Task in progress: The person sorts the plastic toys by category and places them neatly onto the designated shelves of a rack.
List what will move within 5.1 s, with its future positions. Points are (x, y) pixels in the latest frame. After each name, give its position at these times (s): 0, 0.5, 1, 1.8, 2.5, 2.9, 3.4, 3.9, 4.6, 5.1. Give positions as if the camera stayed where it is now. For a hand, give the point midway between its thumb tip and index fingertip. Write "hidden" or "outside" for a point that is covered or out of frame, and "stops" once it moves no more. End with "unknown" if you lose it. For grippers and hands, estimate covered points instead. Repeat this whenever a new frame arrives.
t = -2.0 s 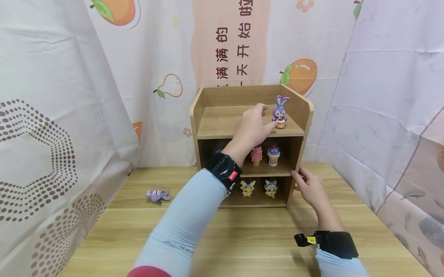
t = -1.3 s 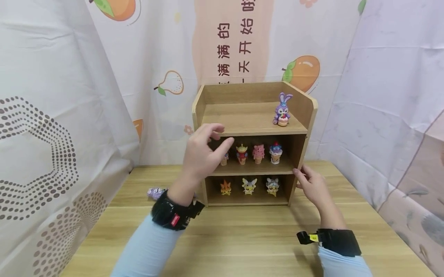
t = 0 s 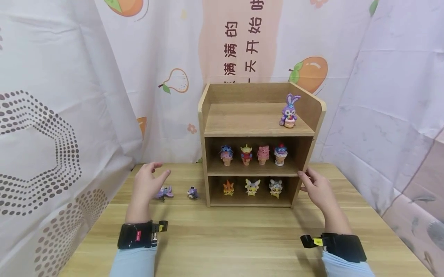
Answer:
purple Kuromi figure with bunny ears: (164, 193) (164, 193) (165, 192) (163, 191) (163, 196) (162, 191) (164, 178) (166, 170) (177, 168) (186, 172)
left hand: (167, 168) (168, 180) (168, 188) (163, 193) (163, 202) (165, 198) (167, 179) (170, 170) (180, 168) (190, 170)

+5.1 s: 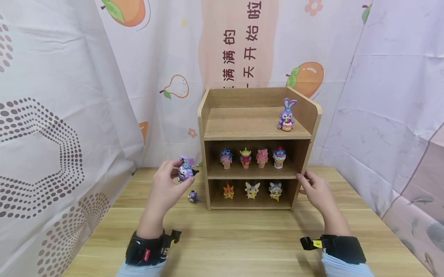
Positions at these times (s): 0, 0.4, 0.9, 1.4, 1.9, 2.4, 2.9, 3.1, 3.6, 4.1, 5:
purple Kuromi figure with bunny ears: (185, 170) (197, 173) (211, 177) (223, 173) (240, 144) (250, 120) (256, 114) stops
left hand: (191, 173) (202, 177) (216, 182) (230, 178) (248, 148) (257, 122) (263, 114) (262, 114) (259, 117) (260, 117) (255, 113)

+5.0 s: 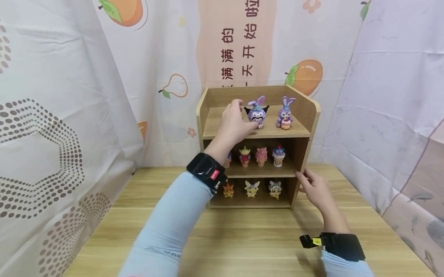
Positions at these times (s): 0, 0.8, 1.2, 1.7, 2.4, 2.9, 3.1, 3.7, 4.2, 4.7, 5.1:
small dark purple figure: hidden (193, 195) (193, 195) (193, 195) (193, 195) (196, 196) (196, 196) (195, 193) (196, 193) (201, 189) (207, 175)
left hand: (254, 112) (212, 136) (190, 150) (195, 169) (198, 193) (197, 197) (197, 197) (200, 198) (201, 198) (206, 195) (214, 177)

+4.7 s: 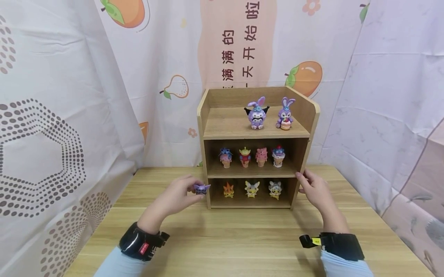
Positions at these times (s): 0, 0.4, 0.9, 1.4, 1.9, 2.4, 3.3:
small dark purple figure: (201, 189) (208, 174) (218, 148) (227, 131) (228, 123) (229, 121) (230, 120)
left hand: (206, 194) (214, 177) (224, 150) (232, 131) (232, 124) (232, 121) (234, 121)

